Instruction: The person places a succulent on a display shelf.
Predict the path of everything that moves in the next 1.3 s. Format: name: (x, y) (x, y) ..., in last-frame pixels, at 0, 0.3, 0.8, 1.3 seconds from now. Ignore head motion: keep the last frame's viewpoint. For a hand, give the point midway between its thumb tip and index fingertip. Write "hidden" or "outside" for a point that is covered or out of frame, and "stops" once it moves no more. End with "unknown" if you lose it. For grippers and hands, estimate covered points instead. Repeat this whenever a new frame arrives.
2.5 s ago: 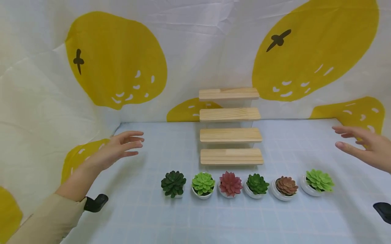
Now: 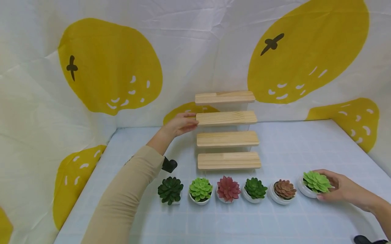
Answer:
light green succulent in white ribbed pot: (315, 184) (312, 180) (306, 157) (294, 124)
right hand: (313, 185) (313, 180) (307, 158) (295, 126)

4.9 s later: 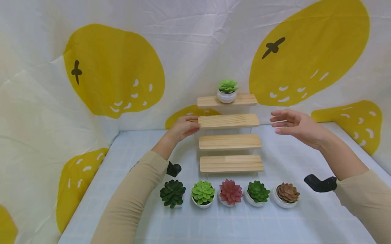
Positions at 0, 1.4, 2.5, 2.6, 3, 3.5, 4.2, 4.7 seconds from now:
brown succulent in white ribbed pot: (287, 195) (287, 195) (286, 194) (286, 193) (284, 189) (280, 167) (251, 131) (232, 119)
right hand: (273, 122) (293, 186) (286, 195) (286, 195) (285, 189) (280, 168) (252, 130) (231, 118)

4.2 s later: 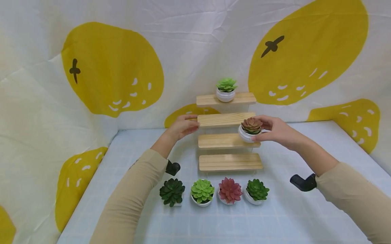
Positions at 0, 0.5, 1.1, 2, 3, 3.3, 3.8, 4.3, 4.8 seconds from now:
brown succulent in white ribbed pot: (250, 129) (231, 117) (221, 114) stops
right hand: (251, 129) (230, 117) (220, 114) (225, 113) (256, 139) (265, 154) (267, 174) (262, 188) (256, 193)

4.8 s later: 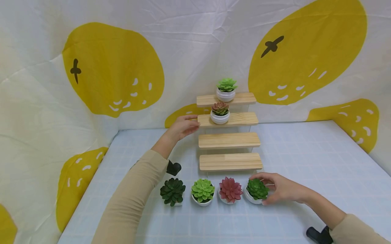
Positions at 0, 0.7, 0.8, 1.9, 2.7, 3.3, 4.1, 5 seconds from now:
deep green succulent in round white pot: (257, 190) (255, 189) (255, 188) (255, 167) (256, 136) (250, 120) (245, 112) (245, 111)
right hand: (256, 192) (255, 191) (255, 190) (256, 169) (255, 136) (250, 118) (246, 110) (250, 109)

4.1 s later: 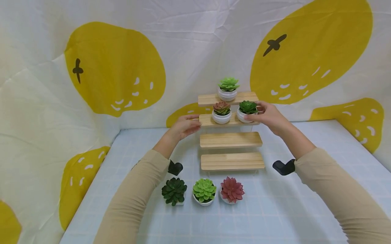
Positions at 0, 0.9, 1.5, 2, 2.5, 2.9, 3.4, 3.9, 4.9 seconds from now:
right hand: (248, 110) (252, 109) (261, 118) (262, 136) (258, 153) (253, 166) (244, 182) (235, 191) (230, 198)

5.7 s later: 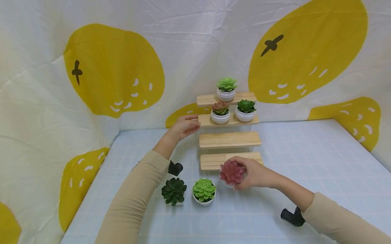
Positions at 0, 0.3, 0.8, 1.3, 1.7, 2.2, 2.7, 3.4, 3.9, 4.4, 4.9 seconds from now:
red succulent in white pot: (231, 174) (230, 155) (226, 139) (222, 134) stops
right hand: (229, 178) (227, 158) (224, 141) (220, 137) (220, 136) (224, 135) (229, 133) (237, 145) (235, 162) (224, 179) (214, 187)

